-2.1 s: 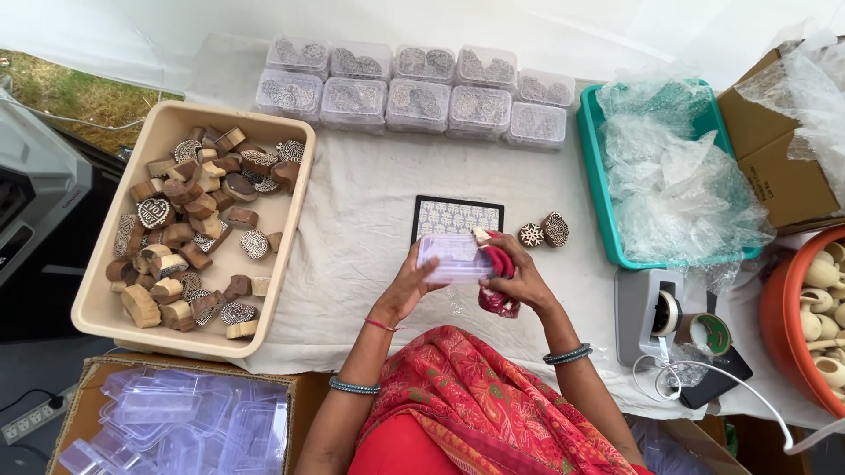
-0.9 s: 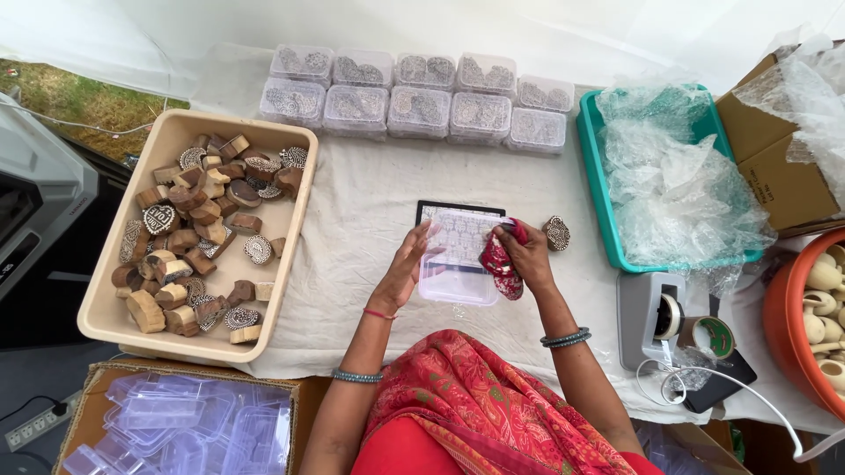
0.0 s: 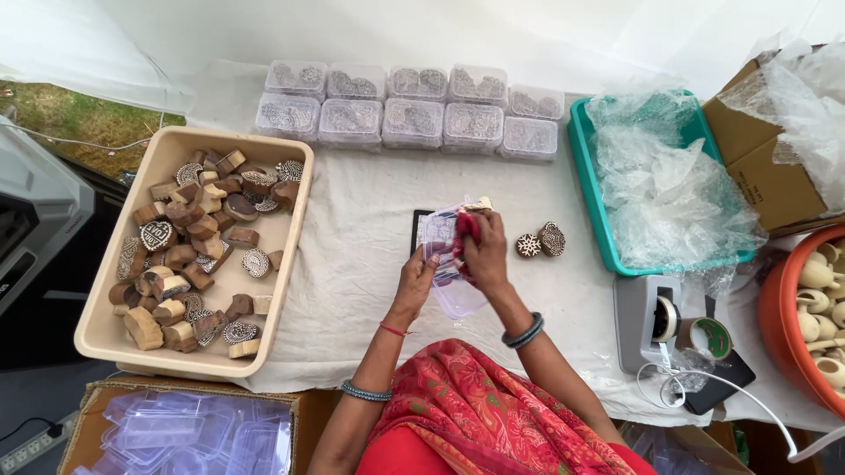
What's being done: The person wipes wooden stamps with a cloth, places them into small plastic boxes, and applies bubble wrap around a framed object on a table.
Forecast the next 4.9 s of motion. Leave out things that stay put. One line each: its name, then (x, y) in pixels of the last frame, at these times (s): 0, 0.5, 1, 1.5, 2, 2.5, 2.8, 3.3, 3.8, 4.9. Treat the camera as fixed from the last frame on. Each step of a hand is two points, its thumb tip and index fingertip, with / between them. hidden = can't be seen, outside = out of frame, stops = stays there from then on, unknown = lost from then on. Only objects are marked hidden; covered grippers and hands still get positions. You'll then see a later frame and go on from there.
clear lilac hinged plastic box: (449, 261) (445, 252) (419, 244) (425, 233) (424, 224) (411, 230) (413, 229) (420, 228) (365, 221) (425, 232)
red floral cloth: (466, 235) (453, 249) (476, 247) (429, 273) (430, 262) (413, 285) (422, 264) (434, 263) (465, 270) (476, 257)
left hand: (437, 254)/(445, 245) (423, 241)/(436, 232) (386, 236)/(401, 224) (403, 228)/(416, 221) (407, 227)/(416, 223) (385, 221)/(403, 222) (393, 216)/(402, 225) (400, 225)/(410, 230) (328, 237)/(351, 225) (392, 216)/(407, 212)
right hand: (470, 237)/(468, 213) (453, 252)/(457, 237) (476, 234)/(470, 229) (431, 281)/(416, 267) (430, 261)/(434, 255) (418, 287)/(409, 286) (428, 270)/(422, 241) (432, 272)/(430, 246) (472, 261)/(464, 254) (486, 240)/(472, 237)

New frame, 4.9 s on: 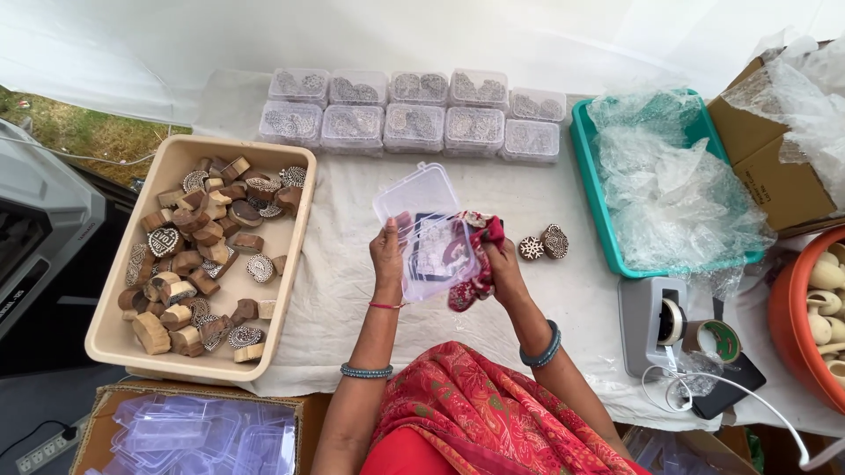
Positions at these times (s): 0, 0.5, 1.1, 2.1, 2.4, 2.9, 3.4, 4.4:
clear lilac hinged plastic box: (426, 235) (440, 240) (433, 224) (429, 227) (443, 240) (466, 262) (448, 267) (437, 267)
red floral cloth: (478, 259) (502, 235) (460, 234) (455, 258) (481, 246) (498, 302) (506, 268) (520, 300)
left hand: (393, 220)/(408, 216) (425, 238)/(427, 237) (424, 241)/(420, 234) (428, 246)/(430, 232) (436, 257)/(434, 242) (448, 253)/(452, 239) (435, 251)/(433, 227) (411, 247)/(411, 236)
right hand: (487, 242)/(474, 239) (505, 228)/(500, 219) (455, 258)/(450, 232) (430, 276)/(431, 251) (495, 212)/(480, 214) (504, 239)/(480, 234) (509, 230)/(498, 230) (547, 290)/(552, 300)

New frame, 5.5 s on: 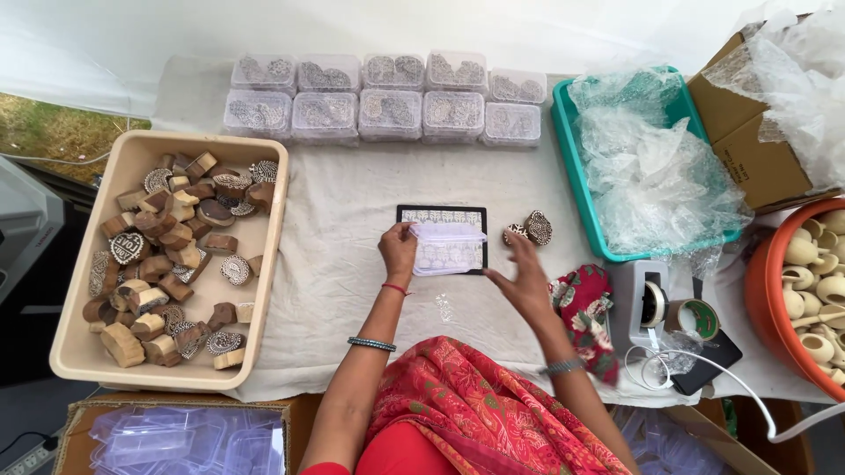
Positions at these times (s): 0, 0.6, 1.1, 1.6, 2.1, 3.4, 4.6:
clear lilac hinged plastic box: (446, 248) (443, 231) stops
paisley-shaped wooden stamp: (537, 228) (537, 228) (537, 228) (537, 228) (537, 228) (424, 234) (424, 234)
round floral wooden stamp: (515, 234) (515, 234) (515, 234) (515, 234) (515, 234) (509, 237) (450, 237)
left hand: (413, 230)/(414, 224) (428, 265)/(421, 243) (422, 259)/(421, 254) (422, 259)/(419, 230) stops
right hand: (482, 271)/(505, 232) (465, 199)/(469, 192) (475, 217)/(483, 205) (532, 246)/(551, 212) (529, 239)/(553, 218) (499, 249)/(521, 223) (453, 242)/(463, 217)

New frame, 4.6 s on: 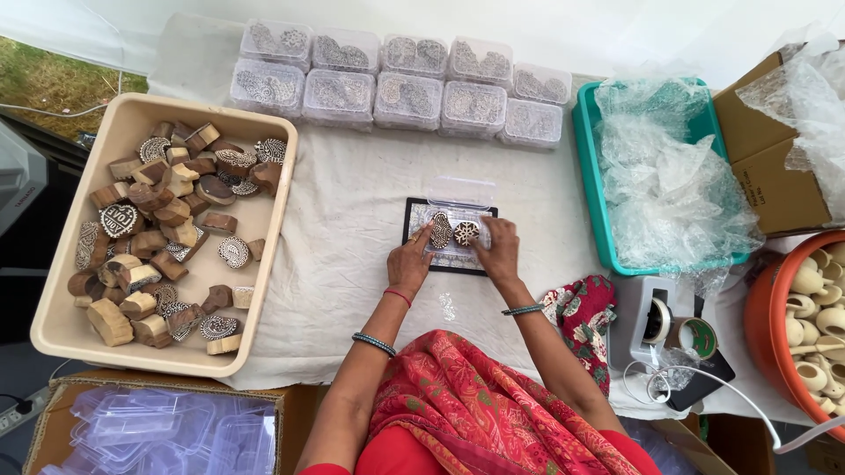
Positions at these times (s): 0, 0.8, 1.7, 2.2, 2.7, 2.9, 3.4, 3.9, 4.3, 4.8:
clear lilac hinged plastic box: (454, 230) (456, 232) (456, 233) (454, 232) (454, 234) (453, 233) (460, 232) (476, 240) stops
left hand: (433, 254)/(431, 221) (412, 232)/(405, 213) (437, 258)/(436, 229) (434, 256)/(432, 229) (432, 257)/(430, 230) (423, 250)/(428, 231) (433, 258)/(434, 231) (438, 263)/(435, 231) (429, 250)/(433, 225) (431, 255)/(425, 229)
right hand: (469, 240)/(482, 215) (474, 251)/(478, 235) (471, 260)/(474, 237) (468, 260)/(475, 233) (467, 264)/(475, 219) (469, 264)/(474, 220) (471, 263)/(484, 219) (507, 311)/(521, 290) (525, 309)/(529, 297) (635, 238)/(645, 215)

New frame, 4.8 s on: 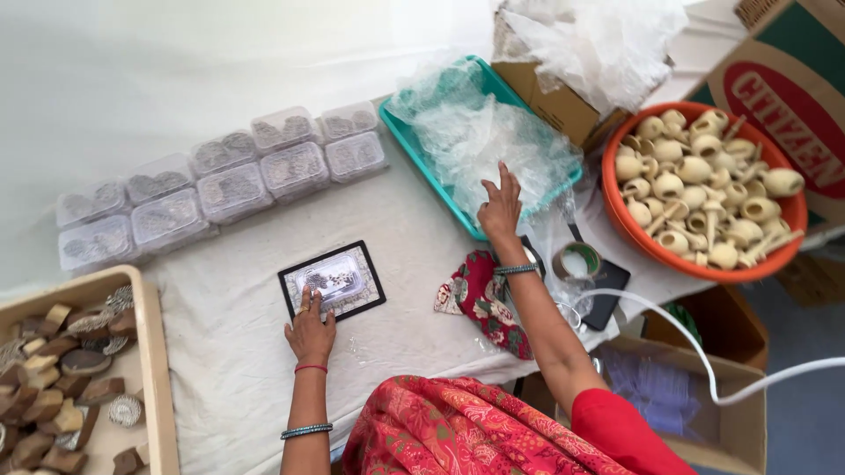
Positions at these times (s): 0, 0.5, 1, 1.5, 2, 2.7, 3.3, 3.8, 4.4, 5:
clear bubble wrap sheet: hidden (552, 176) (364, 295) (355, 292) (352, 305) (362, 288) (354, 294) (357, 275) (343, 271) (357, 278)
left hand: (330, 312)/(314, 292) (339, 318)/(321, 295) (333, 291)/(360, 279) (287, 333)/(289, 321) (296, 349)/(297, 338) (346, 306)/(348, 274) (334, 311)/(335, 305) (297, 303)/(288, 297) (281, 272)/(254, 261) (355, 329)/(329, 300)
right hand: (486, 203)/(481, 181) (522, 154)/(527, 146) (379, 336)/(356, 339) (412, 340)/(408, 330) (397, 274)/(415, 258) (390, 273)/(377, 276) (372, 273)/(371, 273) (422, 210)/(418, 217) (390, 269)/(396, 238) (419, 295)/(426, 270)

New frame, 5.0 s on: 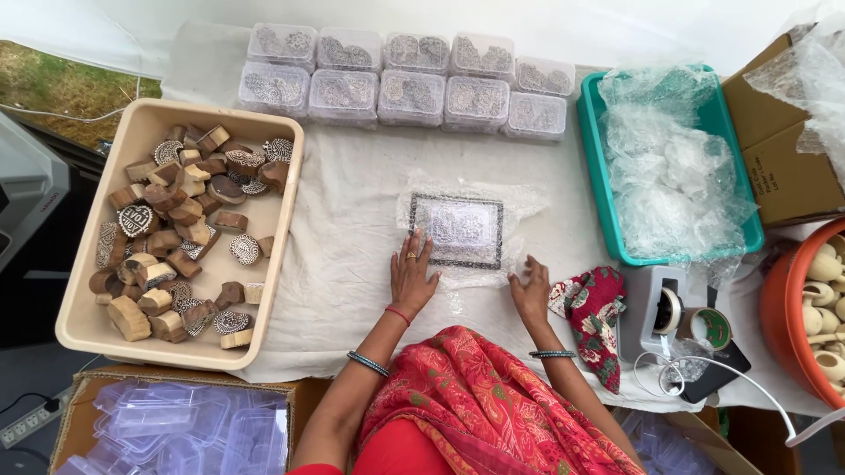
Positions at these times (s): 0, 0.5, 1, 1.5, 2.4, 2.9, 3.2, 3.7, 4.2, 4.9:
left hand: (439, 274)/(430, 237) (445, 254)/(438, 212) (432, 248)/(437, 208) (433, 249)/(436, 199) (389, 224)/(394, 212) (448, 232)/(445, 215) (445, 274)/(440, 228) (439, 231)/(438, 226) (440, 226)/(430, 223) (448, 253)/(451, 230)
right hand: (510, 274)/(527, 255) (452, 251)/(469, 202) (462, 256)/(471, 197) (468, 266)/(471, 201) (507, 233)/(512, 230) (456, 252)/(457, 225) (462, 276)/(471, 237) (466, 231)/(468, 226) (461, 227)/(471, 221) (463, 227)/(477, 209)

